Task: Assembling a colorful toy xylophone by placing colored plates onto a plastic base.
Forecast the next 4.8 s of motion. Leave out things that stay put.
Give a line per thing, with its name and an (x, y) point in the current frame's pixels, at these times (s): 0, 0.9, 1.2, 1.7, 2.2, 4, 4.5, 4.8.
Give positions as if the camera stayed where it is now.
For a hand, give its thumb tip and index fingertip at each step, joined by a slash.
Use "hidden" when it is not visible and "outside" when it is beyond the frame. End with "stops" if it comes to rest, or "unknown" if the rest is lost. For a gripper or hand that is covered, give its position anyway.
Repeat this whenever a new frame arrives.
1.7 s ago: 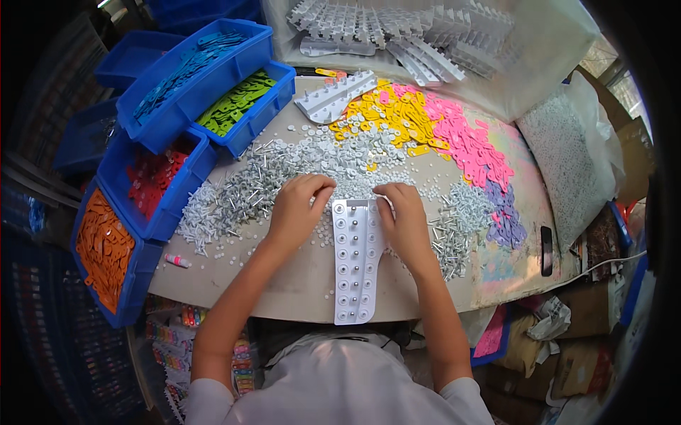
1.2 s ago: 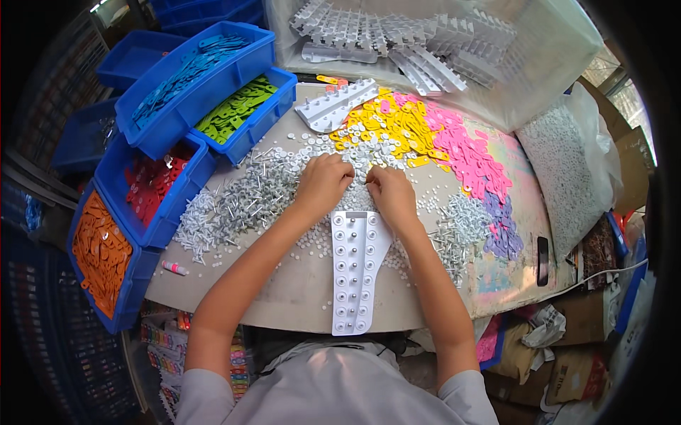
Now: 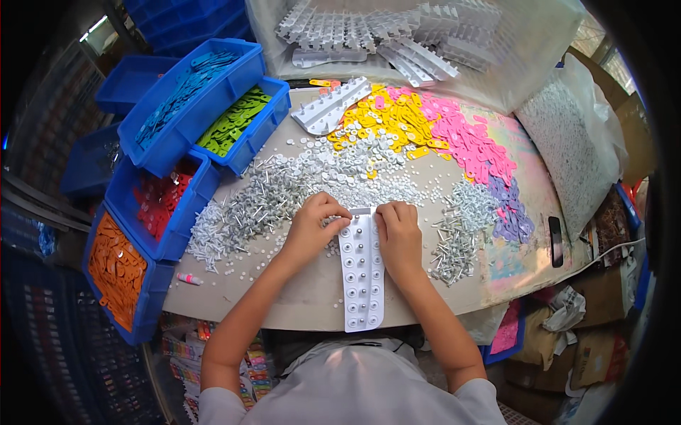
left hand: (346, 223)/(347, 217) (341, 215)/(339, 211) (332, 179)/(328, 177) (333, 183)/(332, 179) (336, 215)/(337, 206) (320, 179)/(316, 177) (323, 184)/(321, 179) (342, 247)/(343, 242)
right hand: (380, 217)/(381, 212) (380, 222)/(380, 218) (378, 214)/(381, 213) (365, 174)/(363, 173) (383, 203)/(385, 198) (396, 196)/(395, 193) (369, 182)/(371, 177) (387, 238)/(385, 232)

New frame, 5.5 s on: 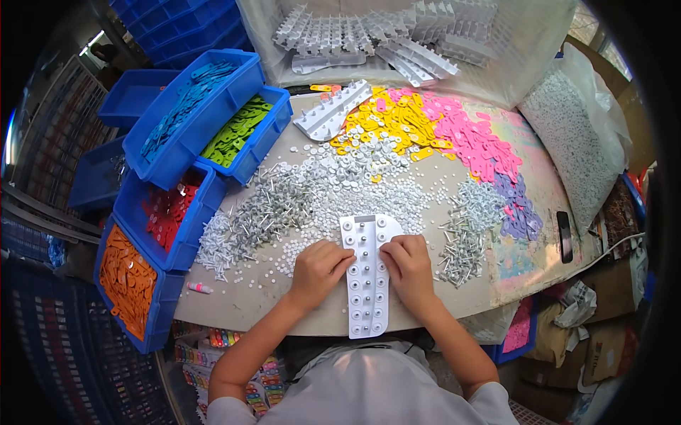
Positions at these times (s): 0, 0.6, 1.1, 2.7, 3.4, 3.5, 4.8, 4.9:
left hand: (352, 259)/(349, 254) (335, 182)/(332, 179) (334, 186)/(333, 181) (352, 270)/(347, 267) (330, 184)/(327, 181) (329, 186)/(326, 182) (354, 286)/(351, 282) (354, 288)/(351, 282)
right hand: (384, 255)/(386, 249) (385, 253)/(387, 247) (369, 174)/(367, 171) (382, 271)/(384, 265) (379, 213)/(382, 208) (377, 203)/(379, 199) (383, 283)/(384, 278) (382, 283)/(384, 277)

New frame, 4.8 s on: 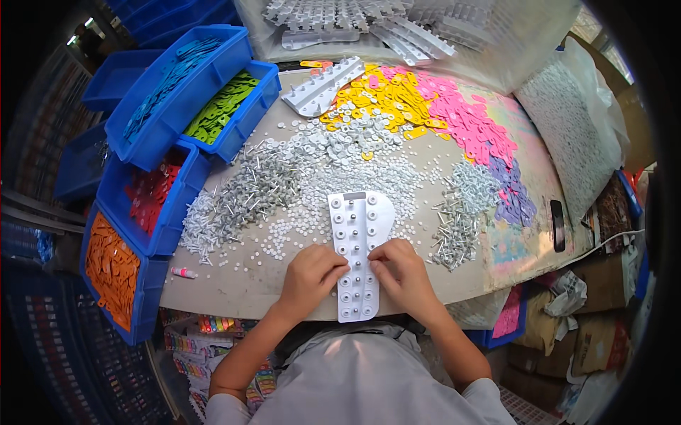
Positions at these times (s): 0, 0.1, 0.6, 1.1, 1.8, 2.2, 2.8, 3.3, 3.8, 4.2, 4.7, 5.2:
left hand: (344, 269)/(341, 264) (344, 270)/(341, 264) (334, 236)/(330, 231) (287, 156)/(283, 154) (336, 274)/(338, 267) (345, 288)/(346, 282) (347, 286)/(347, 281) (348, 288)/(345, 281) (311, 210)/(311, 204) (271, 141)/(274, 134) (273, 144)/(271, 141) (268, 140)/(267, 138)
right hand: (375, 266)/(375, 260) (374, 265)/(375, 259) (372, 268)/(378, 262) (381, 252)/(384, 247) (348, 161)/(349, 156) (374, 166)/(377, 162) (398, 225)/(401, 221) (375, 281)/(375, 276) (376, 287)/(378, 277) (384, 283)/(387, 275) (384, 279)/(386, 275) (389, 278)/(391, 274)

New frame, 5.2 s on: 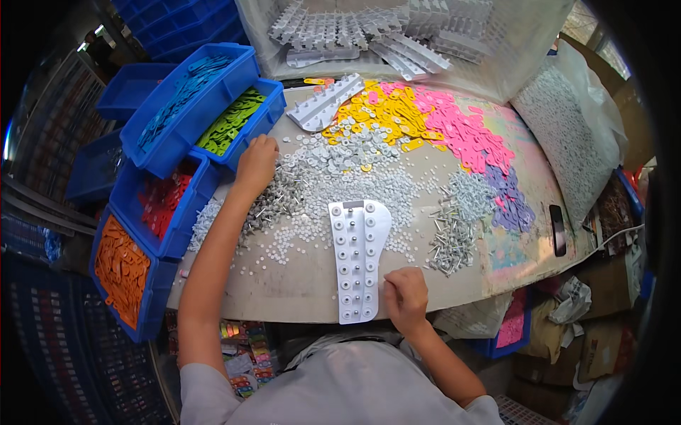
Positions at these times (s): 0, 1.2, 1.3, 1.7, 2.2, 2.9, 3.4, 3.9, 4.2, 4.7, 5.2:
left hand: (276, 152)/(276, 151) (352, 301)/(349, 294) (354, 302)/(350, 296) (354, 305)/(351, 297) (355, 304)/(353, 296) (277, 160)/(277, 158) (279, 160)/(277, 160) (281, 160)/(278, 158) (282, 158)/(277, 154) (284, 158)/(284, 155) (344, 310)/(343, 304)
right hand: (388, 283)/(390, 278) (374, 298)/(377, 293) (375, 300)/(377, 294) (375, 304)/(370, 294) (379, 302)/(376, 294) (405, 276)/(407, 272) (398, 223)/(397, 217) (351, 176)/(352, 173) (366, 201)/(369, 193) (379, 313)/(379, 309) (375, 313)/(376, 308)

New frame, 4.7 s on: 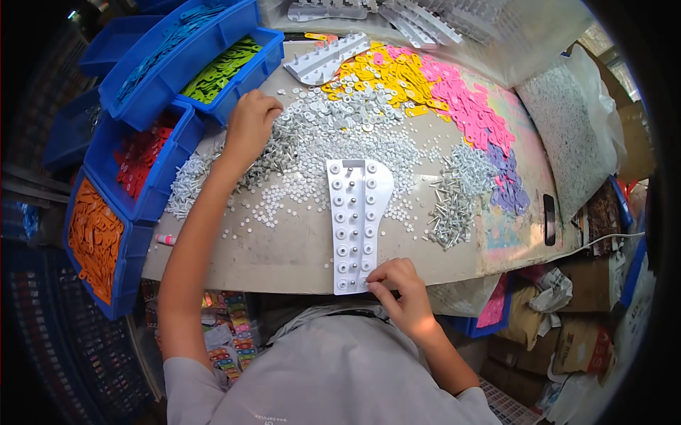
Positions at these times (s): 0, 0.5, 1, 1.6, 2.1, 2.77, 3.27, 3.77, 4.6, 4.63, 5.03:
red xylophone plate: hidden hidden hidden hidden hidden hidden (138, 146) (182, 148) (350, 184) stops
orange xylophone plate: hidden hidden hidden hidden hidden hidden hidden hidden (285, 220) (291, 218) (324, 177)
left hand: (276, 111)/(277, 108) (338, 282)/(338, 275) (349, 283)/(345, 282) (303, 266)/(295, 255) (304, 250)/(298, 243) (307, 251)/(300, 248) (91, 232)/(90, 232) (91, 237)/(92, 237) (286, 223)/(278, 208) (291, 221)/(285, 208) (320, 176)/(320, 172)
right hand: (374, 285)/(374, 281) (368, 285)/(370, 280) (366, 285)/(369, 277) (376, 284)/(382, 270) (170, 186)/(163, 176) (172, 156)/(165, 131) (141, 155)/(148, 149) (176, 163)/(182, 150) (364, 181)/(360, 176) (361, 181)/(358, 177) (358, 180)/(365, 172)

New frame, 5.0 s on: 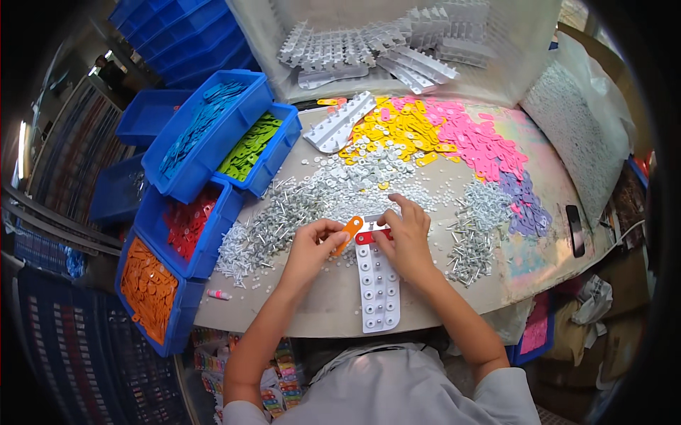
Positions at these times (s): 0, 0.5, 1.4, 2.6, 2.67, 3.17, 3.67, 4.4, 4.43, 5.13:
orange xylophone plate: (347, 236) (376, 222) stops
green xylophone plate: hidden hidden hidden hidden hidden hidden (259, 149) (389, 166) (402, 169) (374, 266)
blue xylophone plate: hidden hidden hidden hidden hidden hidden hidden (178, 127) (175, 125) (335, 253)
left hand: (344, 235)/(345, 231) (372, 223)/(369, 210) (205, 154)/(188, 137) (210, 148)/(203, 150) (197, 145)/(192, 147) (187, 129)/(187, 128) (185, 132)/(188, 130) (176, 133)/(177, 126) (172, 131)/(173, 124) (320, 251)/(325, 245)
right hand: (379, 234)/(384, 226) (374, 235)/(392, 199) (380, 232)/(382, 207) (254, 168)/(249, 159) (253, 167)/(248, 160) (252, 168)/(253, 166) (248, 140)/(253, 142) (395, 155)/(384, 155) (402, 162)/(390, 160) (383, 264)/(385, 258)

